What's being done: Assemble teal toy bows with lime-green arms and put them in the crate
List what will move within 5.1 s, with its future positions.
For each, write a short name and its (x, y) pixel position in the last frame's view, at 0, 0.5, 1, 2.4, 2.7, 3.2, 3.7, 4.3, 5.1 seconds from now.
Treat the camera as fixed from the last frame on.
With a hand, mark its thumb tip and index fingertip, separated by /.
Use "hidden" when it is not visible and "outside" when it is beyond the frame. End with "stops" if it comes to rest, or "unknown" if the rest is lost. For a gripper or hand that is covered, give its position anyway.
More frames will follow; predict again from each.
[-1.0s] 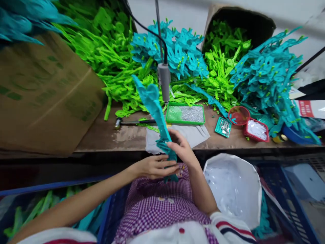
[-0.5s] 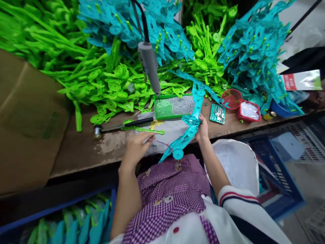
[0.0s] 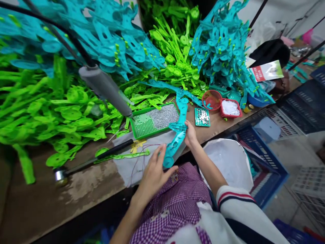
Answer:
teal toy bow body: (179, 127) (168, 121) (156, 119) (157, 117) (157, 118) stops
left hand: (170, 166)/(162, 146) (175, 148)/(167, 139) (174, 146)/(161, 138) stops
right hand: (185, 122)/(183, 120) (207, 120)/(208, 120) (203, 122)/(202, 123) (202, 119)/(202, 121) (174, 135)/(173, 134) (168, 136)/(166, 135) (202, 121)/(201, 119) (203, 120)/(202, 120) (167, 136)/(166, 135)

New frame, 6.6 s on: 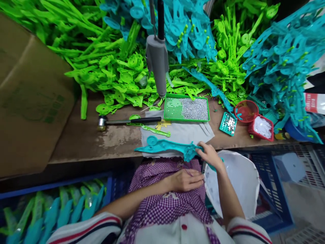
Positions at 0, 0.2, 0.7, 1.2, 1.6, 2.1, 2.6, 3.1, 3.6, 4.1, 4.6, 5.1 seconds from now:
teal toy bow body: (186, 150) (174, 136) stops
thin red wire with LED: hidden hidden (187, 146) (188, 144) (189, 146) (188, 142) (183, 134) (194, 139) (198, 140) (190, 120) (183, 142) (164, 133)
right hand: (196, 149)/(196, 150) (187, 133)/(186, 131) (191, 144)/(190, 143) (192, 145)/(189, 143) (193, 144)/(192, 142) (192, 145)/(190, 139) (186, 134)/(185, 134) (207, 134)/(207, 133) (214, 133)/(215, 131) (209, 122)/(211, 117) (180, 142)/(182, 140) (211, 155)/(211, 158)

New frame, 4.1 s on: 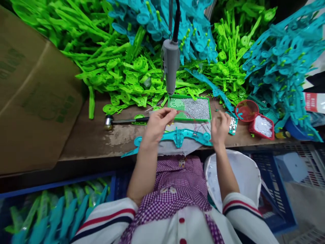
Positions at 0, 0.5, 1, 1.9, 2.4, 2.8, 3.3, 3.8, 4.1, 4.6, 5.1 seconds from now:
thin red wire with LED: (193, 119) (186, 139) (168, 131) (177, 142) (181, 131) (180, 136) (181, 134) (180, 135) (180, 136) (178, 138) (175, 136)
left hand: (177, 115)/(176, 117) (184, 132)/(188, 131) (157, 126)/(159, 125) (170, 141)/(174, 141) (167, 140)/(167, 134) (169, 135)/(168, 138) (175, 132)/(172, 132) (175, 134)/(173, 134) (178, 138)/(172, 135) (178, 139)/(176, 138) (167, 132)/(167, 134)
right hand: (211, 120)/(213, 116) (183, 140)/(185, 138) (213, 153)/(213, 156) (179, 146)/(175, 147) (184, 127)/(184, 129) (188, 135)/(188, 136) (189, 135)/(189, 136) (188, 135)/(188, 136) (184, 138)/(183, 137) (180, 138)/(180, 139) (183, 139)/(182, 135)

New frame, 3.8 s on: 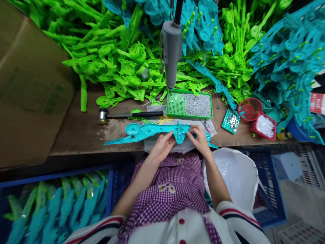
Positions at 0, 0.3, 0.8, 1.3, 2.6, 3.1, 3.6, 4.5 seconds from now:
teal toy bow body: (178, 131) (178, 132) (177, 134) (174, 131) (173, 133) (174, 133) (174, 133) (186, 134)
thin red wire with LED: (179, 132) (179, 134) (177, 135) (173, 133) (159, 130) (142, 134) (145, 139) hidden
left hand: (173, 131)/(171, 131) (177, 136)/(171, 132) (177, 136)/(175, 136) (166, 129)/(165, 131) (148, 127)/(148, 128) (111, 128)/(105, 128) (110, 143)/(109, 142) (118, 121)/(123, 115)
right hand: (188, 133)/(187, 134) (183, 136)/(183, 135) (179, 135)/(179, 136) (182, 137)/(181, 132) (185, 143)/(179, 138) (195, 133)/(199, 129) (193, 138)/(196, 130) (184, 145)/(181, 140)

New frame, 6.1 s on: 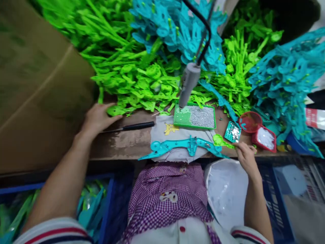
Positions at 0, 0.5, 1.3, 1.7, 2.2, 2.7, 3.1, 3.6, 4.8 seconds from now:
lime-green bow arm: (223, 142) (221, 137) (222, 137) (224, 137) (225, 137) (224, 138) (220, 136) stops
left hand: (124, 115)/(114, 103) (120, 119)/(108, 106) (155, 141)/(155, 139) (155, 140)/(154, 138) (154, 140)/(153, 138) (155, 141)/(153, 138) (155, 139)/(155, 138) (151, 101)/(148, 101) (161, 136)/(162, 140)
right hand: (236, 146)/(230, 143) (229, 134)/(220, 131) (218, 150)/(217, 143) (218, 149)/(218, 141) (217, 149)/(214, 141) (217, 149)/(212, 141) (216, 149)/(211, 140) (207, 147)/(202, 141) (160, 130)/(158, 125)

